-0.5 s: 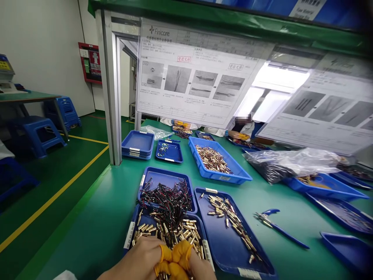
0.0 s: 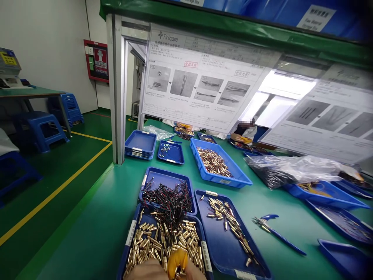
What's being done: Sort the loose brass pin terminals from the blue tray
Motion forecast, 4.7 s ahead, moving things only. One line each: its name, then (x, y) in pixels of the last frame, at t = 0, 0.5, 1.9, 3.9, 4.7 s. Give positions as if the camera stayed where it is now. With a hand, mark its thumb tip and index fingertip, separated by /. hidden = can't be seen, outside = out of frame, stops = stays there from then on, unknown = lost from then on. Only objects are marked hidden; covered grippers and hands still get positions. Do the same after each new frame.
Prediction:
black and red wire piece: hidden hidden (172, 247) (176, 254) (173, 249)

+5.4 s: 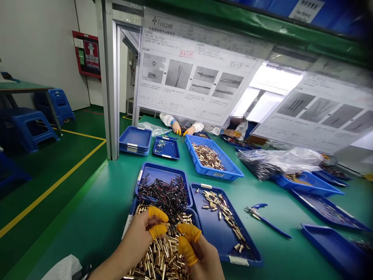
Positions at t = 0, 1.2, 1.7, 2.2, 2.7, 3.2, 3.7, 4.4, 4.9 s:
black and red wire piece: hidden hidden hidden hidden hidden (174, 233) (171, 239) (178, 231) (172, 241)
left hand: (169, 227)/(167, 220) (170, 245)/(172, 252) (173, 239)/(173, 245) (157, 242)/(164, 239) (143, 241)/(160, 243) (162, 232)/(165, 229) (176, 246)/(166, 244) (170, 222)/(164, 228) (168, 238)/(171, 239)
right hand: (181, 235)/(176, 229) (176, 248)/(176, 253) unknown

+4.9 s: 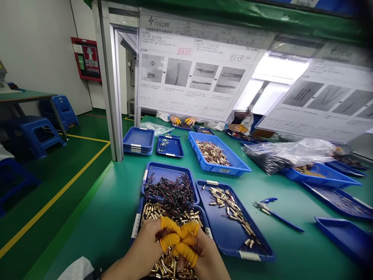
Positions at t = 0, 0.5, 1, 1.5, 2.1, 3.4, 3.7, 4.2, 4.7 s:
brass pin terminal: hidden hidden hidden hidden hidden (172, 226) (174, 230) (176, 233) hidden
left hand: (175, 236)/(179, 237) (172, 233)/(177, 238) (173, 232)/(177, 237) (186, 249)/(177, 260) (179, 252)/(175, 267) (179, 230)/(178, 225) (173, 233)/(178, 231) (170, 234)/(180, 236) (175, 236)/(178, 234)
right hand: (172, 241)/(177, 244) (177, 243)/(178, 247) (182, 238)/(176, 243) (180, 235)/(181, 237) (182, 234)/(180, 231) (179, 235)/(179, 247) (180, 237)/(181, 249) (181, 239)/(187, 255) (181, 242)/(184, 240)

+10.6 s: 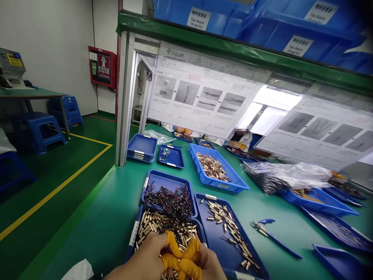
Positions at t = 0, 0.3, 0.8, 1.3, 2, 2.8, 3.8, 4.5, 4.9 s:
black and red wire piece: hidden hidden hidden (188, 233) (179, 245) (188, 246) (181, 240) hidden hidden
brass pin terminal: hidden hidden hidden hidden hidden hidden (175, 237) (174, 245) (174, 250)
left hand: (169, 261)/(177, 261) (176, 261)/(178, 257) (154, 251)/(170, 249) (163, 239)/(174, 237) (176, 246)/(177, 249) (170, 262)/(177, 264) (168, 239)/(178, 236) (170, 256)/(179, 261) (170, 249)/(177, 253)
right hand: (171, 260)/(174, 259) (188, 249)/(190, 242) (179, 251)/(173, 253) (190, 242)/(187, 230) (177, 252)/(177, 252) (183, 247)/(190, 253) (185, 246)/(182, 254) (180, 247)/(184, 261) (178, 254)/(183, 263)

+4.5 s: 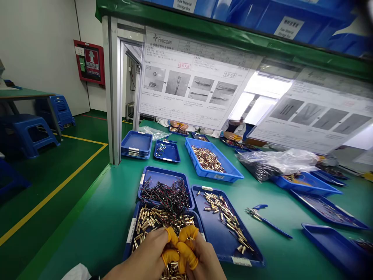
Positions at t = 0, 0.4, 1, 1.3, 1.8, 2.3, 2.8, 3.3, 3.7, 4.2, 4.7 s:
black and red wire piece: hidden hidden hidden hidden hidden hidden hidden (175, 239) (176, 241) (184, 233) hidden
left hand: (168, 250)/(176, 253) (167, 242)/(174, 246) (146, 208)/(153, 192) (153, 195)/(158, 189) (166, 204)/(174, 197) (128, 207)/(134, 204) (156, 215)/(163, 209) (172, 236)/(175, 241) (170, 235)/(172, 237) (158, 253)/(172, 265) (164, 264)/(176, 263)
right hand: (177, 240)/(181, 253) (175, 247)/(180, 255) (213, 218)/(217, 216) (187, 200)/(183, 197) (180, 201)/(175, 193) (198, 221)/(197, 213) (189, 230)/(189, 224) (174, 241)/(174, 242) (182, 241)/(178, 247) (184, 232)/(185, 241) (185, 237)/(183, 242)

